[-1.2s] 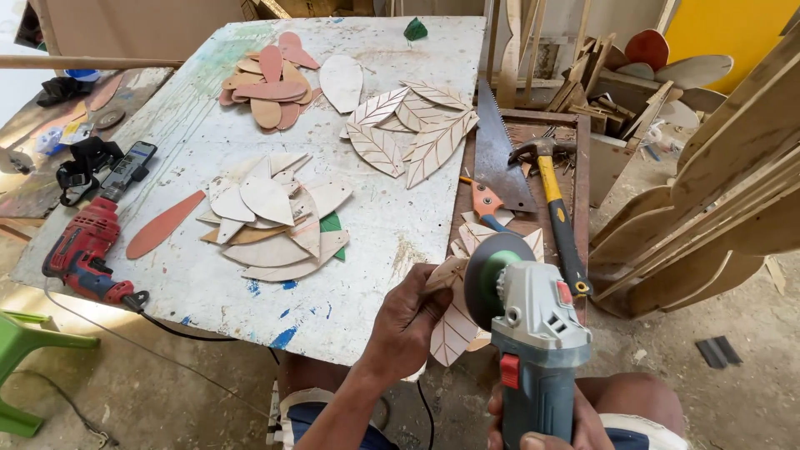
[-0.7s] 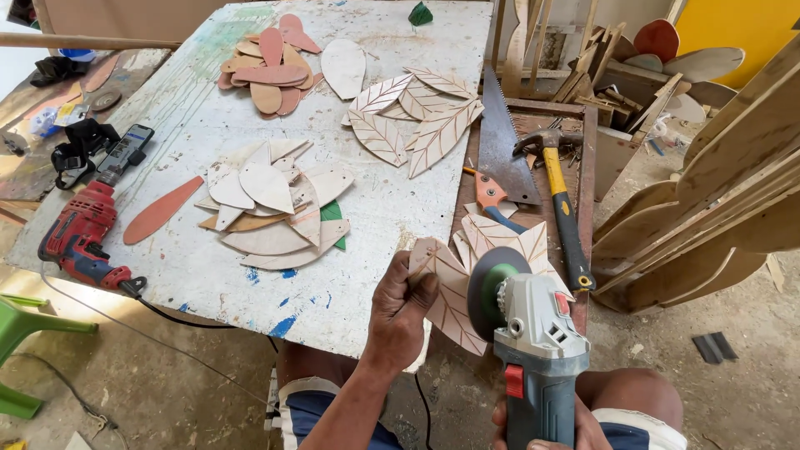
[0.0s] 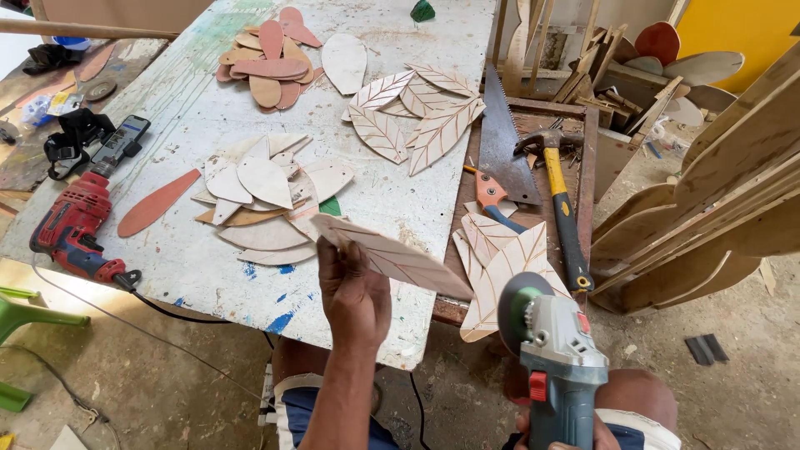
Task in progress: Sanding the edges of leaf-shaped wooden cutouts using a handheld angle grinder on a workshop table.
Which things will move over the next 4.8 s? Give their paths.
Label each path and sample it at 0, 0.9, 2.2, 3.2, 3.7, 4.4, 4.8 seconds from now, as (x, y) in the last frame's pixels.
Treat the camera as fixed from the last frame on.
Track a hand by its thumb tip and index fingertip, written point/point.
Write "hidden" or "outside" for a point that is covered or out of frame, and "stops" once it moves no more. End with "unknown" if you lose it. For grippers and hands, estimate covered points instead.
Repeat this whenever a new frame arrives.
grey and blue angle grinder: hidden (510, 349) (562, 346) (536, 349) (558, 361) (529, 355) (542, 361)
leaf-shaped wooden cutout with carved veins: (390, 256) (423, 263) (438, 272) (431, 260) (404, 253) (435, 268) (420, 255)
left hand: (363, 255)/(336, 233) (407, 245)/(422, 248) (417, 264)/(426, 261) (415, 267)/(415, 256) (386, 246)/(388, 237) (424, 259)/(430, 257) (404, 240)/(410, 242)

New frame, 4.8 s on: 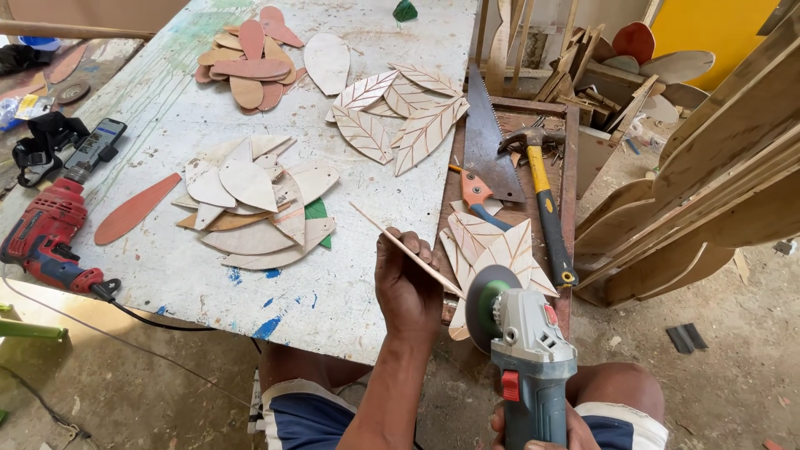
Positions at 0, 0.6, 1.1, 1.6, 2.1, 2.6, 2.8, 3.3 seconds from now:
grey and blue angle grinder: (530, 352) (579, 356) (529, 345) (527, 351) (519, 354) (520, 353) (521, 346) (542, 334)
leaf-shaped wooden cutout with carved veins: (408, 251) (423, 307) (424, 280) (428, 283) (421, 286) (423, 292) (417, 282) (431, 272)
left hand: (391, 237)/(398, 239) (421, 293)/(433, 270) (401, 287)/(434, 267) (414, 282)/(441, 270) (401, 280)/(432, 272) (417, 286)/(437, 280) (413, 290)/(422, 279) (412, 289)/(428, 261)
right hand: (528, 441)/(509, 388) (572, 434)/(546, 397) (538, 419)/(504, 383) (533, 449)/(506, 387) outside/(503, 389) outside/(488, 390) (535, 437)/(494, 387) (553, 422)/(519, 368)

